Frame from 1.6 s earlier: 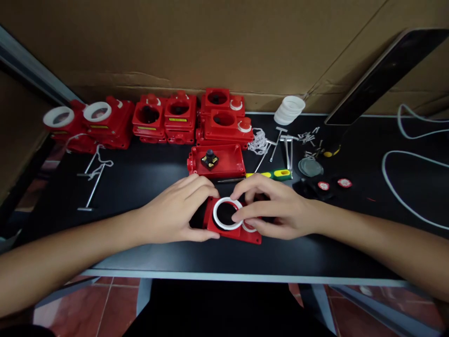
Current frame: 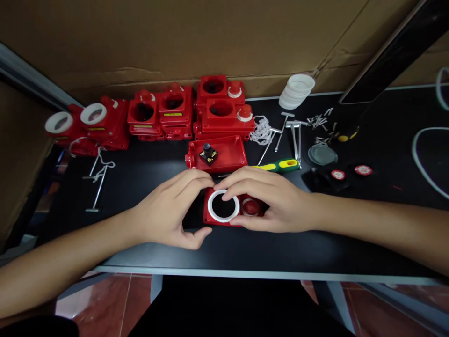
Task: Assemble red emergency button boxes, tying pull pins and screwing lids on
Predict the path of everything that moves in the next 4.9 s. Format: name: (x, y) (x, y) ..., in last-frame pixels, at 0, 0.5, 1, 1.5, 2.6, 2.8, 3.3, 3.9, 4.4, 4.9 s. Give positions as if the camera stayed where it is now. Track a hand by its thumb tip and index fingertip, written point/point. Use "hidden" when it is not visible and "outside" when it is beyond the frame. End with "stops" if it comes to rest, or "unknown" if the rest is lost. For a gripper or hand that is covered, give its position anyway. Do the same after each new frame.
left hand: (208, 225)/(218, 192) (213, 216)/(215, 193) (213, 213)/(215, 193) (213, 212)/(216, 192) (213, 214)/(218, 190) (211, 215)/(216, 190) (212, 217)/(216, 191) (213, 216)/(211, 194) (214, 218)/(215, 194) (217, 219)/(215, 195)
right hand: (229, 225)/(224, 206) (233, 220)/(226, 205) (233, 213)/(231, 205) (232, 214)/(233, 206) (227, 218)/(229, 204) (232, 213)/(224, 197) (222, 222)/(218, 193) (228, 215)/(210, 196) (227, 222)/(217, 196) (233, 217)/(219, 197)

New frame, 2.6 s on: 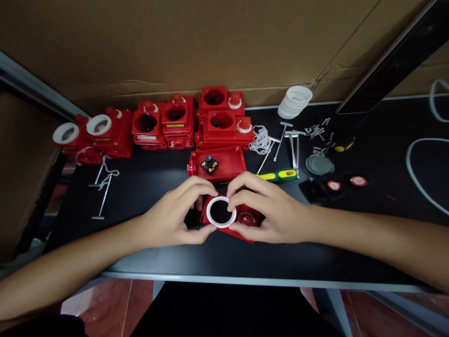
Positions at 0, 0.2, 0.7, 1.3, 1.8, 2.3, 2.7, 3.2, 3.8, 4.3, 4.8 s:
left hand: (215, 222)/(219, 200) (213, 223)/(218, 200) (214, 225)/(217, 201) (214, 224)/(212, 203) (216, 225)/(216, 203) (218, 227)/(216, 204) (221, 233)/(215, 206) (212, 218)/(220, 199) (217, 225)/(219, 200) (225, 226)/(218, 200) (218, 228)/(211, 203)
right hand: (228, 227)/(230, 214) (233, 223)/(225, 208) (223, 230)/(219, 203) (229, 224)/(211, 207) (227, 230)/(218, 207) (233, 225)/(220, 208) (233, 225)/(220, 210) (227, 226)/(220, 205) (226, 226)/(219, 201) (235, 221)/(218, 206) (218, 233)/(211, 204)

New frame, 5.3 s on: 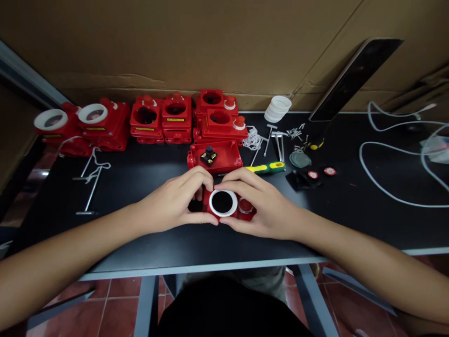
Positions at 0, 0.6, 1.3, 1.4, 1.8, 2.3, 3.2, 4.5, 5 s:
left hand: (222, 224)/(210, 194) (217, 218)/(213, 196) (217, 216)/(217, 195) (216, 215)/(218, 195) (216, 215)/(218, 194) (218, 222)/(221, 194) (212, 217)/(221, 196) stops
right hand: (220, 218)/(214, 197) (223, 223)/(220, 197) (235, 214)/(224, 193) (235, 215)/(225, 194) (233, 216)/(224, 193) (228, 221)/(223, 195) (229, 221)/(223, 197) (222, 224)/(230, 197) (233, 219)/(225, 196)

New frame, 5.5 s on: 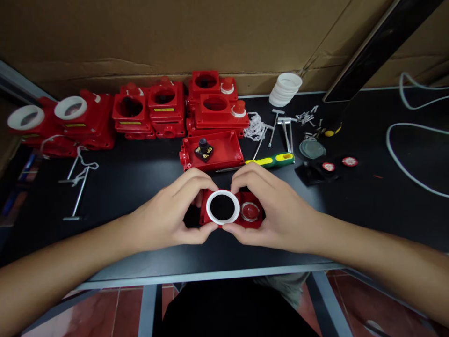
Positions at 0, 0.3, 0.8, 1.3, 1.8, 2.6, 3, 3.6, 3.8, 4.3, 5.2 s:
left hand: (215, 219)/(219, 197) (216, 221)/(219, 198) (215, 219)/(216, 194) (220, 221)/(215, 195) (219, 223)/(215, 191) (216, 218)/(212, 188) (217, 220)/(212, 189) (209, 217)/(210, 194) stops
right hand: (223, 224)/(232, 201) (223, 236)/(235, 199) (233, 221)/(233, 197) (241, 204)/(235, 186) (240, 204)/(227, 183) (240, 204)/(231, 186) (238, 216)/(220, 186) (245, 202)/(231, 182) (239, 219)/(220, 188) (248, 199)/(233, 178) (251, 204)/(232, 185)

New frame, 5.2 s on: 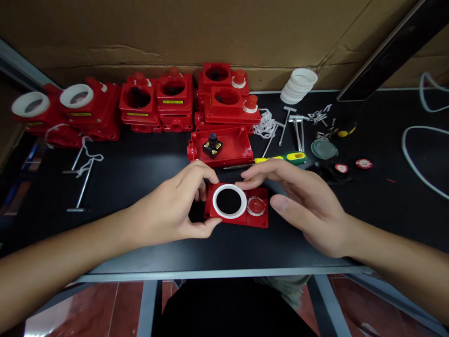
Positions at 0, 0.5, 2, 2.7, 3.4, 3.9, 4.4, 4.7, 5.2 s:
white plastic ring: (229, 201) (230, 203) (213, 203) (191, 198) (167, 193) (165, 184) (163, 176) stops
red box lid: (238, 205) (238, 207) (225, 211) (201, 213) (173, 209) (169, 224) (172, 194) stops
red box base with switch: (221, 147) (221, 147) (221, 143) (236, 133) (242, 236) (218, 197) stops
black rubber button cover with red label: (341, 169) (341, 169) (341, 169) (341, 169) (341, 169) (341, 169) (341, 169) (337, 168) (362, 152)
left hand: (214, 214)/(216, 190) (216, 216)/(218, 195) (210, 218)/(218, 193) (180, 204)/(206, 192) (170, 202)/(191, 198) (194, 215)/(191, 214) (193, 214)/(202, 209) (206, 225)/(209, 207) (208, 226)/(214, 208)
right hand: (264, 202)/(243, 181) (259, 203)/(245, 186) (256, 164)/(241, 158) (258, 150)/(252, 154) (265, 195)/(265, 211) (246, 180)/(219, 171) (337, 146)/(336, 154) (318, 184)/(323, 174) (342, 167)/(343, 154)

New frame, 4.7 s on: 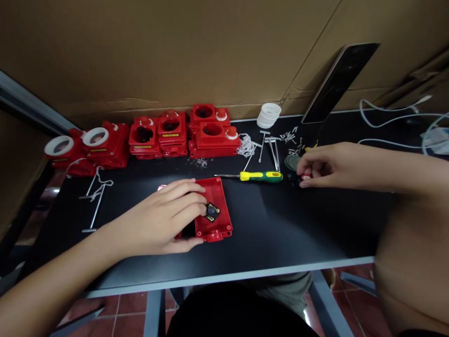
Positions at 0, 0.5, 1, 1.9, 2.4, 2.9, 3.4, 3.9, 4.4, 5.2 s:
red box base with switch: (212, 210) (212, 210) (220, 209) (224, 207) stops
black rubber button cover with red label: (306, 178) (319, 166) (233, 198) (228, 209) stops
clear glass disc: (293, 162) (293, 162) (293, 162) (293, 162) (293, 162) (293, 161) (291, 161) (284, 156) (233, 208) (231, 208)
left hand: (204, 234)/(205, 218) (206, 235)/(209, 219) (206, 233)/(214, 220) (198, 227)/(217, 221) (198, 225)/(220, 221) (204, 229)/(212, 206) (197, 230)/(222, 223) (200, 234)/(224, 227) (205, 239)/(226, 223) (205, 238)/(223, 225)
right hand: (293, 192)/(299, 183) (306, 177)/(309, 167) (238, 205)/(238, 207) (240, 202)/(228, 201) (293, 160)/(299, 159) (293, 165)/(296, 159) (289, 163)/(291, 157) (292, 162)/(281, 153) (243, 218)/(225, 202) (237, 217)/(223, 201)

